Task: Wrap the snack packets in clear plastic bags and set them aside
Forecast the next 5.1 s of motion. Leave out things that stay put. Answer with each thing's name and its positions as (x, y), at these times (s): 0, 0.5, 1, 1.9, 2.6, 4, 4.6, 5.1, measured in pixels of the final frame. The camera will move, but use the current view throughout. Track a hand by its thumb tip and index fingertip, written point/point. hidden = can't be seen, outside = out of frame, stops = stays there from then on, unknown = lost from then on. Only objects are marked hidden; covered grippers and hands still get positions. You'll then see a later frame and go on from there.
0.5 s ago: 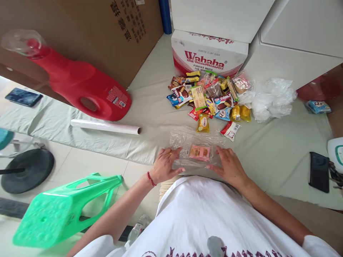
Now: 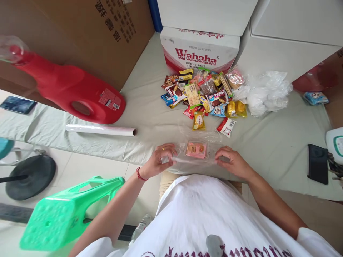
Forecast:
pink snack packet: (196, 150) (197, 149) (193, 150) (192, 151) (196, 152) (192, 154) stops
clear plastic wrap sheet: (196, 150) (197, 146) (196, 144) (198, 148) (202, 150) (184, 153) (183, 158) (182, 159)
left hand: (176, 159)/(170, 161) (177, 146)/(174, 148) (178, 144)/(175, 142) (181, 167)/(186, 163) (189, 146)/(192, 145) (177, 145)/(176, 144) (186, 149)/(189, 133) (170, 148)/(171, 147)
right hand: (214, 160)/(216, 161) (215, 144)/(212, 142) (196, 153)/(191, 144) (195, 152)/(191, 145) (200, 136)/(197, 130) (197, 164)/(187, 162) stops

